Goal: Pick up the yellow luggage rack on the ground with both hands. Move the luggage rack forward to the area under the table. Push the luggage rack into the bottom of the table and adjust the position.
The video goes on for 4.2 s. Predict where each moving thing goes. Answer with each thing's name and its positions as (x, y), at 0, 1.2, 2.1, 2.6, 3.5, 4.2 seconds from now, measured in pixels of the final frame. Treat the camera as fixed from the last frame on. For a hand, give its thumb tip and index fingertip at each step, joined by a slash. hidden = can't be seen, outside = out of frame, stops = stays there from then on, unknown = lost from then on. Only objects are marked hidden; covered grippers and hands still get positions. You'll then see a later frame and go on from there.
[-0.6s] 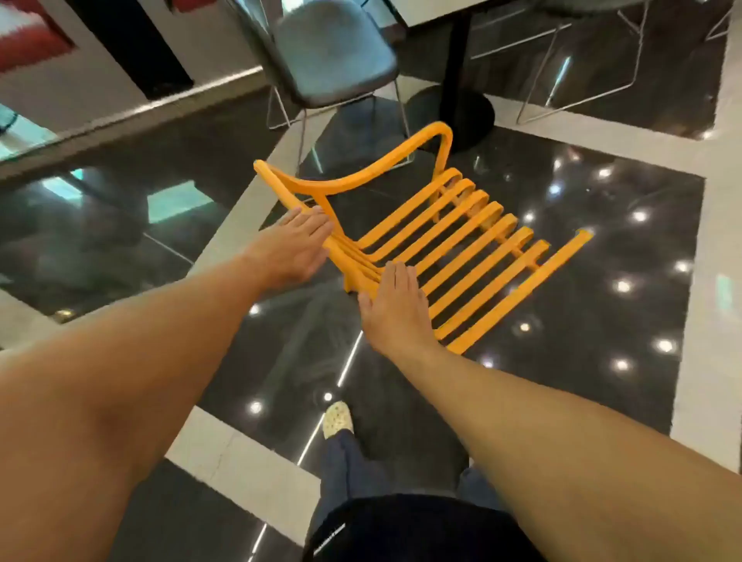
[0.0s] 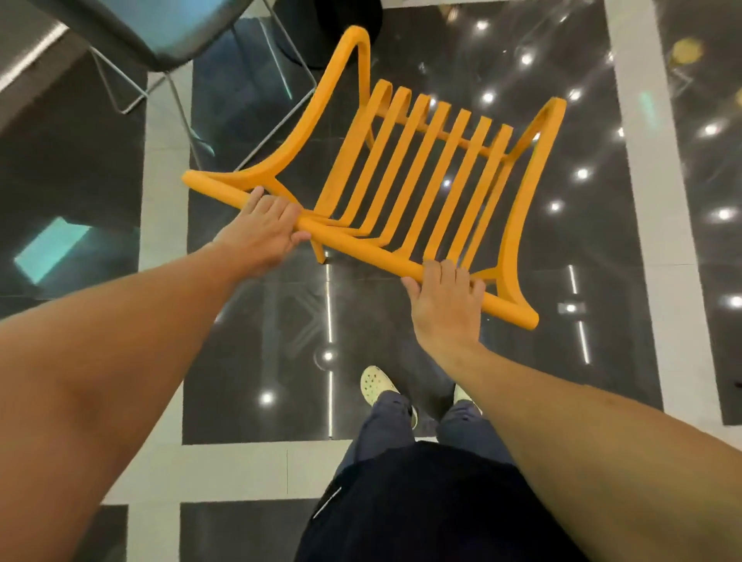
yellow slatted chair-like luggage rack: (400, 191) outside outside outside outside outside
left hand: (311, 233)/(288, 218) (463, 66)/(437, 72) outside outside outside outside
right hand: (410, 275)/(428, 272) (572, 46)/(578, 44) outside outside outside outside

